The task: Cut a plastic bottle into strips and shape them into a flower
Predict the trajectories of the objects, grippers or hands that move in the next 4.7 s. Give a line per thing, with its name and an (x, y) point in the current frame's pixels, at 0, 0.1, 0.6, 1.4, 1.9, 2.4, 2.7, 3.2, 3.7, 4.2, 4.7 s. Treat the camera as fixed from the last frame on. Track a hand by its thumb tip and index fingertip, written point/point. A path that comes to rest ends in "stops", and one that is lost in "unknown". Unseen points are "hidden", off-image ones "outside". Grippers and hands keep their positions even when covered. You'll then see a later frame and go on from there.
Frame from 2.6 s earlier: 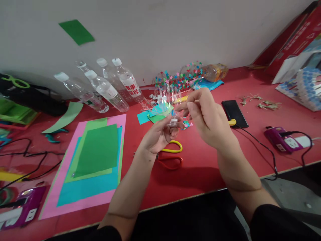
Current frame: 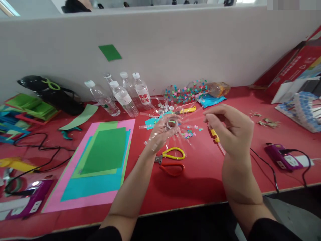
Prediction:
clear plastic bottle top cut into strips: (172, 125) (171, 124) (165, 122) (174, 125) (171, 128) (162, 139) (161, 138) (167, 139) (170, 141) (170, 142) (166, 143)
left hand: (180, 128)/(177, 118) (179, 128)/(177, 116) (174, 124)/(171, 114) (181, 128)/(179, 118) (179, 134)/(175, 127) (168, 141)/(164, 136) (166, 141)/(165, 135) (170, 145)/(169, 139) (172, 147)/(171, 140) (174, 148)/(171, 141) (171, 145)/(167, 139)
right hand: (208, 114)/(203, 118) (213, 110)/(208, 116) (192, 121)/(199, 129) (209, 122)/(209, 126) (204, 121)/(203, 127) (185, 137)/(185, 141) (183, 142)/(184, 144) (182, 142)/(184, 145) (184, 141)/(184, 143) (194, 134)/(192, 135) (189, 143)/(186, 146)

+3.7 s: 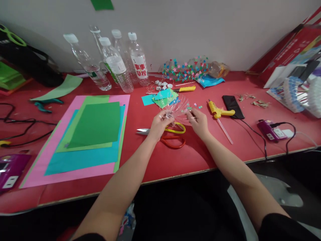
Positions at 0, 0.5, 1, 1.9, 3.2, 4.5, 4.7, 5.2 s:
right hand: (186, 114)/(185, 118) (196, 107)/(193, 110) (193, 114)/(189, 118) (194, 106)/(192, 103) (182, 120)/(181, 118) (180, 119)/(178, 121) (181, 120)/(179, 119) (193, 113)/(190, 112)

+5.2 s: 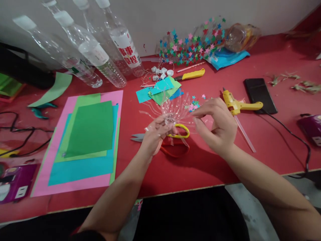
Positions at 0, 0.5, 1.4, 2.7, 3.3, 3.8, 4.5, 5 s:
right hand: (197, 119)/(192, 120) (196, 116)/(190, 119) (187, 119)/(184, 120) (179, 126)/(176, 130) (181, 124)/(180, 125) (179, 129)/(178, 129) (194, 125)/(188, 127) (205, 108)/(199, 111)

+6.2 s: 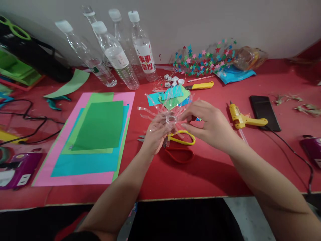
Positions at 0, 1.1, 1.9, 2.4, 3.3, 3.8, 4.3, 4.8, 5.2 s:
left hand: (175, 124)/(172, 115) (177, 125)/(174, 117) (176, 123)/(171, 114) (176, 125)/(173, 116) (173, 121)/(167, 116) (171, 119)/(165, 116) (173, 121)/(167, 117) stops
right hand: (183, 124)/(183, 125) (176, 125)/(176, 130) (182, 127)/(180, 128) (194, 123)/(194, 127) (180, 130)/(183, 133) (182, 127)/(181, 125) (179, 127)/(178, 132) (182, 124)/(177, 131) (180, 124)/(179, 131)

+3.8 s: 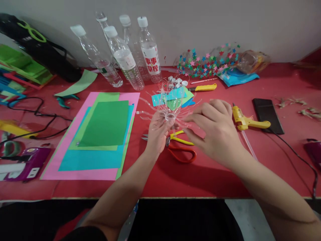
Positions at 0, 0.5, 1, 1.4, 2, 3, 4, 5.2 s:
clear plastic bottle top cut into strips: (170, 116) (172, 118) (174, 119) (175, 120) (171, 117) (175, 118) (181, 123) (176, 120)
left hand: (175, 119)/(169, 116) (177, 121)/(171, 116) (177, 122)/(171, 117) (177, 123)/(172, 118) (176, 120)/(171, 115) (177, 122)/(175, 117) (181, 126)/(183, 120) (180, 125)/(178, 115)
right hand: (186, 126)/(185, 124) (183, 126)/(182, 131) (185, 124)/(181, 130) (184, 123)/(183, 130) (184, 129)/(184, 131) (200, 121)/(200, 121) (205, 113)/(199, 104) (185, 125)/(184, 127)

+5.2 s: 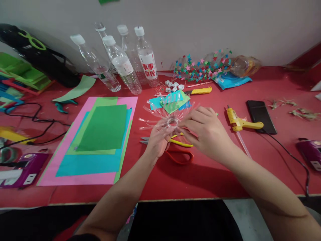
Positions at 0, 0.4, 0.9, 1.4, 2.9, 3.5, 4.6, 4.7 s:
right hand: (180, 128)/(180, 129) (179, 130)/(178, 132) (177, 130)/(180, 137) (181, 128)/(181, 130) (195, 116)/(188, 107) (195, 118)/(189, 109) (199, 115)/(193, 111) (199, 115)/(193, 110)

